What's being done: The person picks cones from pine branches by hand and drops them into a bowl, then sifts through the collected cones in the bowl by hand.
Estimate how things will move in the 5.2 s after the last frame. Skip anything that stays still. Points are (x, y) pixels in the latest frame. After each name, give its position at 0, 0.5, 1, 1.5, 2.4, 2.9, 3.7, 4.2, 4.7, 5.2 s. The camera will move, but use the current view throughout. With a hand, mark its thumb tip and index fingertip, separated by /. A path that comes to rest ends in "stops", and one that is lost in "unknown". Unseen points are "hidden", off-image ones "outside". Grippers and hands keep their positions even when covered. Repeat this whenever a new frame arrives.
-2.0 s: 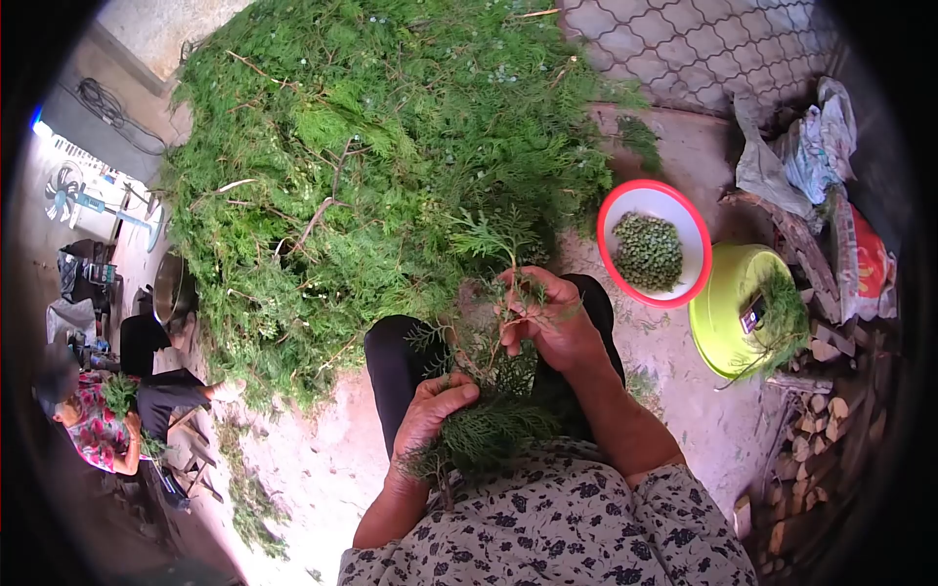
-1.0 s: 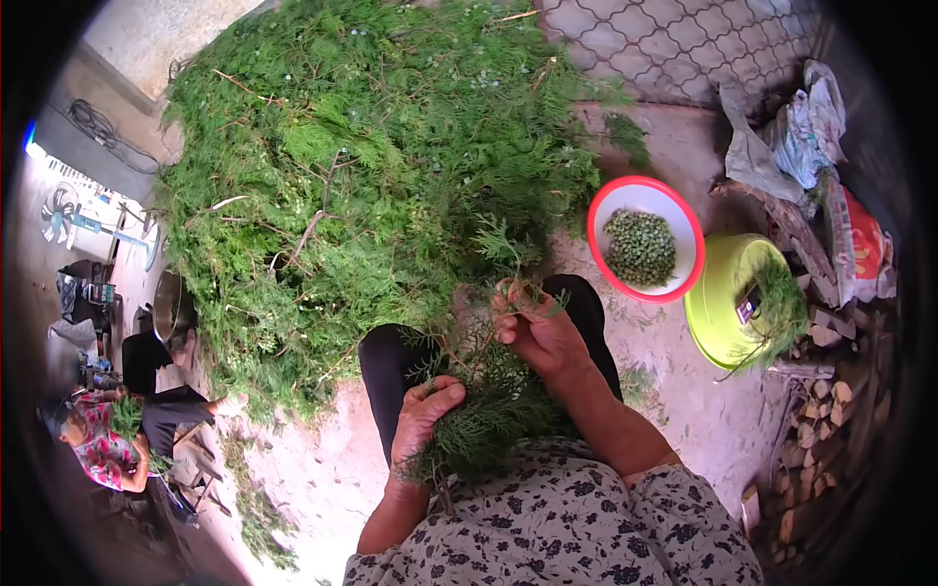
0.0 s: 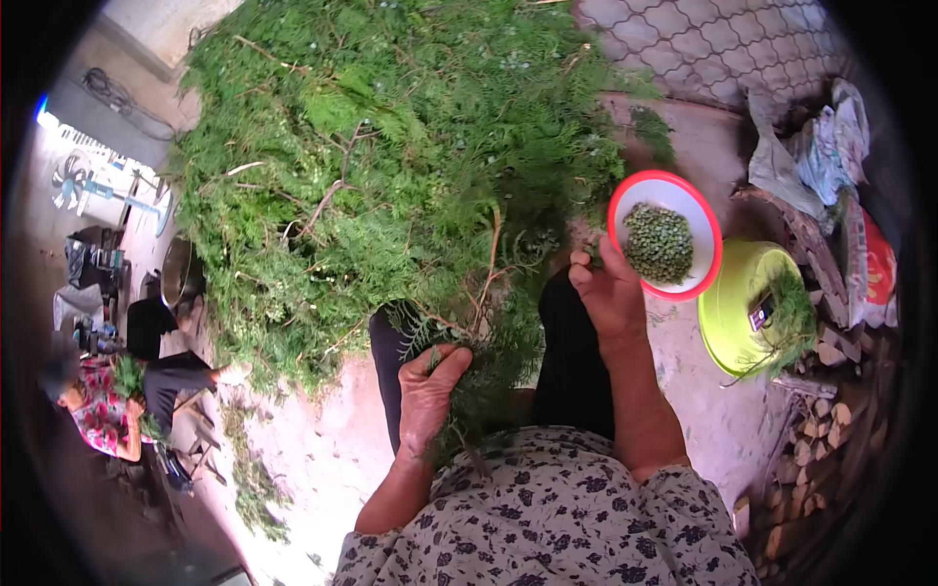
leafy conifer branch with cones: (476, 337) (479, 311) (450, 296) (443, 310) (440, 326) (446, 327) (442, 328) (442, 337) (455, 339) (469, 352)
left hand: (468, 353)/(471, 354) (479, 337)/(475, 335) (430, 320)/(434, 287) (422, 349)/(430, 311) (427, 358)/(430, 327) (421, 359)/(431, 333) (416, 362)/(427, 328) (408, 372)/(421, 340) (424, 374)/(438, 340) (438, 388)/(456, 358)
right hand: (608, 238)/(599, 237) (525, 315)/(516, 307) (602, 276)/(588, 256) (498, 296)/(483, 254) (496, 307)/(496, 294) (503, 279)/(496, 267) (488, 302)/(475, 292) (622, 229)/(620, 226) (682, 203)/(670, 197) (509, 282)/(502, 286)

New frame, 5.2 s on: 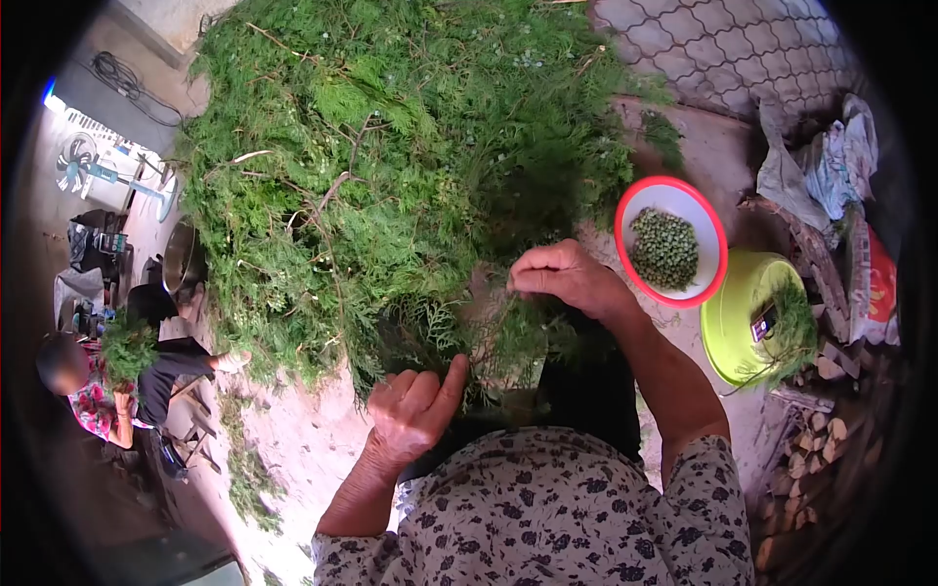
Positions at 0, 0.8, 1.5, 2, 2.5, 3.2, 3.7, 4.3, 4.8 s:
leafy conifer branch with cones: (473, 352) (454, 329) (449, 330) (447, 332) (411, 331) (408, 331) (423, 331) (397, 339) (375, 345)
left hand: (441, 387)/(461, 357) (447, 362)/(446, 327) (438, 364)/(444, 327) (440, 371)/(444, 330) (404, 355)/(397, 328) (411, 349)/(404, 344) (416, 355)/(410, 334) (392, 370)/(386, 340) (382, 372)/(373, 358)
right hand: (518, 282)/(509, 285) (480, 353)/(484, 327) (462, 362)/(465, 323) (459, 353)/(464, 328) (523, 290)/(523, 282) (461, 332)/(450, 314) (465, 332)/(458, 334) (465, 316)/(460, 324) (509, 284)/(506, 294)

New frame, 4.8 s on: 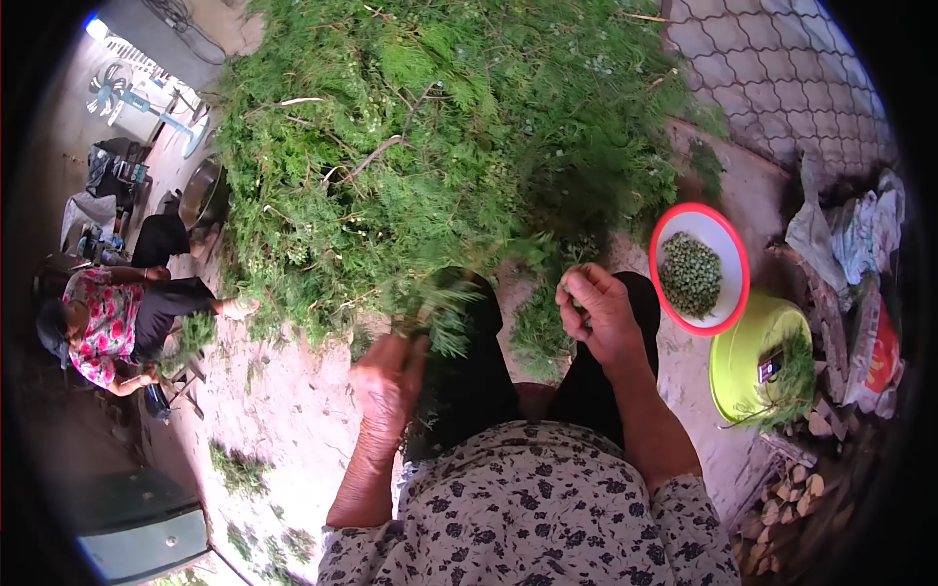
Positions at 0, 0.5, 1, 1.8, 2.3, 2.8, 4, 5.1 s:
left hand: (424, 344)/(418, 328) (215, 532)/(212, 533) (351, 350)/(341, 330) (489, 338)/(493, 336) (548, 376)/(555, 362) (553, 301)/(558, 288) (569, 257)/(581, 241) (569, 257)/(583, 243)
right hand: (576, 277)/(569, 287) (544, 278)/(541, 284) (495, 309)/(494, 303) (658, 272)/(646, 270) (765, 298)/(753, 294) (763, 318)/(757, 315) (684, 322)/(701, 305) (686, 324)/(689, 325)

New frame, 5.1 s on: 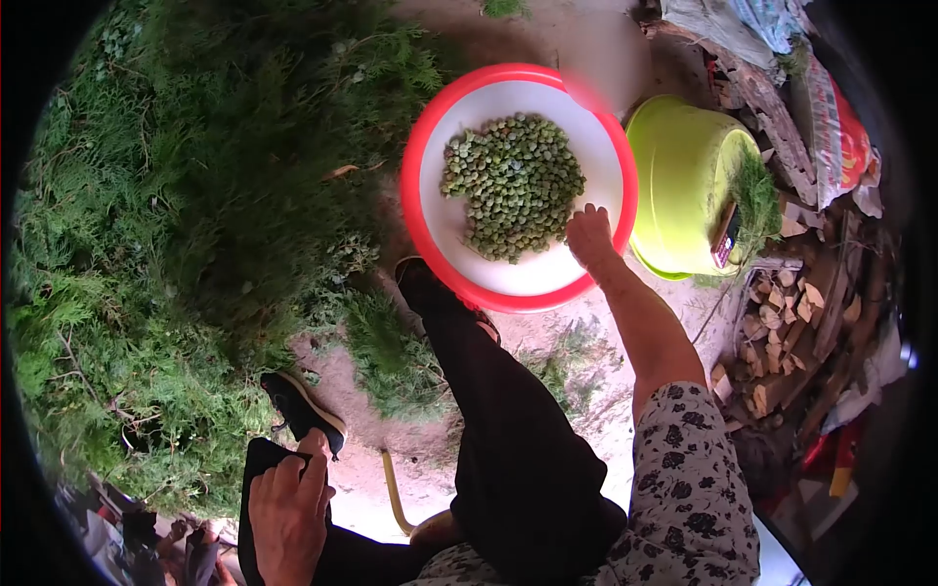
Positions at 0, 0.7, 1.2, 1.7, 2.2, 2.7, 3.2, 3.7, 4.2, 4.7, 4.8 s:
small cluster of green cones: hidden (374, 480) outside (199, 578) (245, 533) hidden hidden hidden (480, 432) (546, 272) hidden
left hand: (332, 498)/(326, 462) (378, 551)/(324, 482) outside (166, 565)/(170, 559) (210, 499)/(231, 490) (255, 445)/(269, 441) (267, 441)/(282, 438) (356, 433)/(350, 390) (471, 391)/(495, 375) (548, 226)/(539, 210) (517, 199)/(499, 195)
right hand: (573, 235)/(577, 233) (427, 495)/(428, 484) outside (377, 564)/(357, 540) (523, 193)/(526, 182) (493, 162)/(495, 159) (524, 152)/(525, 149) (494, 260)/(484, 262) (512, 439)/(506, 439) (584, 417)/(573, 409) (580, 403)/(576, 400)

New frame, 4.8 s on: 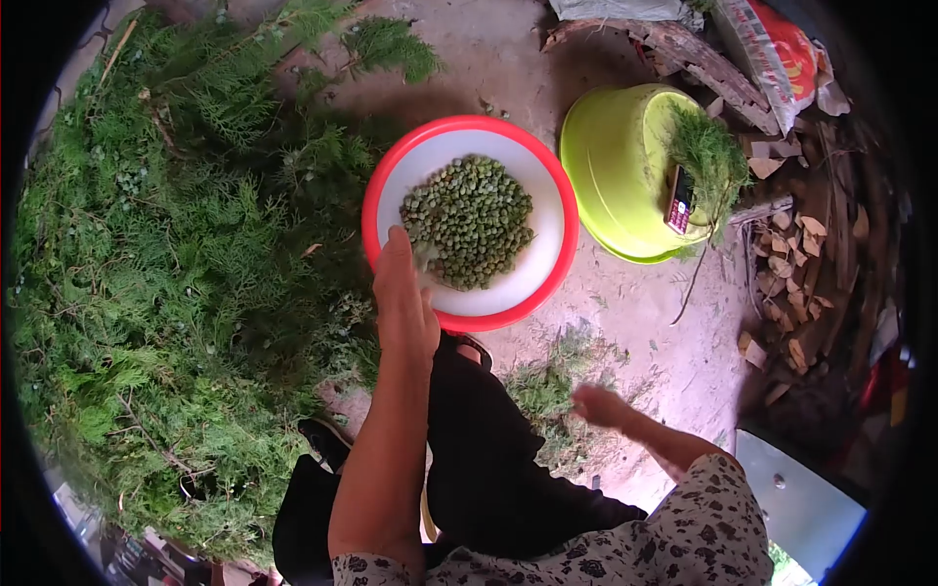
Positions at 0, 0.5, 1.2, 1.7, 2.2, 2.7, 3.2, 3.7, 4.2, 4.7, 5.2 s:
left hand: (399, 240)/(404, 240) (399, 383)/(407, 376) (396, 382)/(407, 378) (399, 368)/(403, 361) (466, 304)/(458, 268) (425, 283)/(419, 272) (430, 336)/(431, 328) (446, 294)/(441, 284) (442, 288)/(454, 294) (407, 255)/(411, 250) (432, 322)/(439, 317)
right hand: (572, 400)/(569, 398) (517, 219)/(511, 216) (494, 182)/(495, 177) (482, 173)/(480, 171) (486, 279)/(481, 276) (528, 249)/(527, 249) (522, 231)/(520, 232) (502, 257)/(499, 257) (456, 294)/(457, 290) (558, 381)/(567, 383) (498, 226)/(492, 223)

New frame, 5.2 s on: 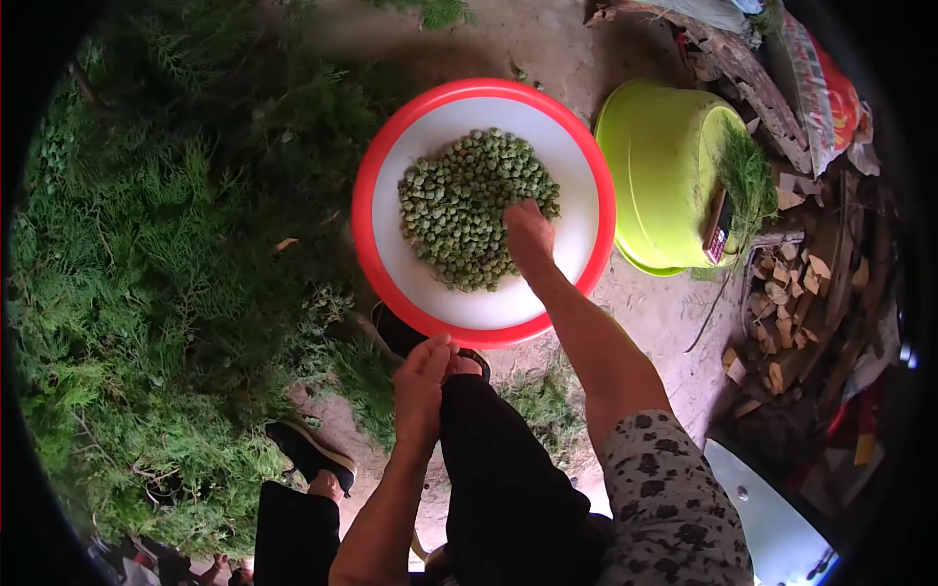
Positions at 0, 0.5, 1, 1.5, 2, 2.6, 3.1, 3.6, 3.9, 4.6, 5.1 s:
small green conifer sprig: (365, 385) (365, 385) (365, 385) (365, 385) (365, 385) (365, 385) (365, 385) (365, 385) (365, 385) (368, 425) (303, 563)
left hand: (442, 348)/(448, 338) (440, 347)/(441, 333) (516, 325)/(508, 293) (420, 288)/(422, 277) (450, 342)/(455, 333) (458, 310)/(445, 289) (463, 295)/(475, 309) (324, 390)/(341, 371) (198, 526)/(205, 503) (177, 572)/(172, 549) outside/(197, 578)
right hand: (519, 220)/(513, 216) (542, 199)/(538, 192) (519, 293)/(516, 289) (542, 283)/(544, 278) (506, 188)/(498, 174) (504, 280)/(501, 273) (530, 323)/(520, 321) (555, 372)/(557, 372) (439, 306)/(443, 302) (421, 408)/(435, 398) (350, 475)/(342, 472)

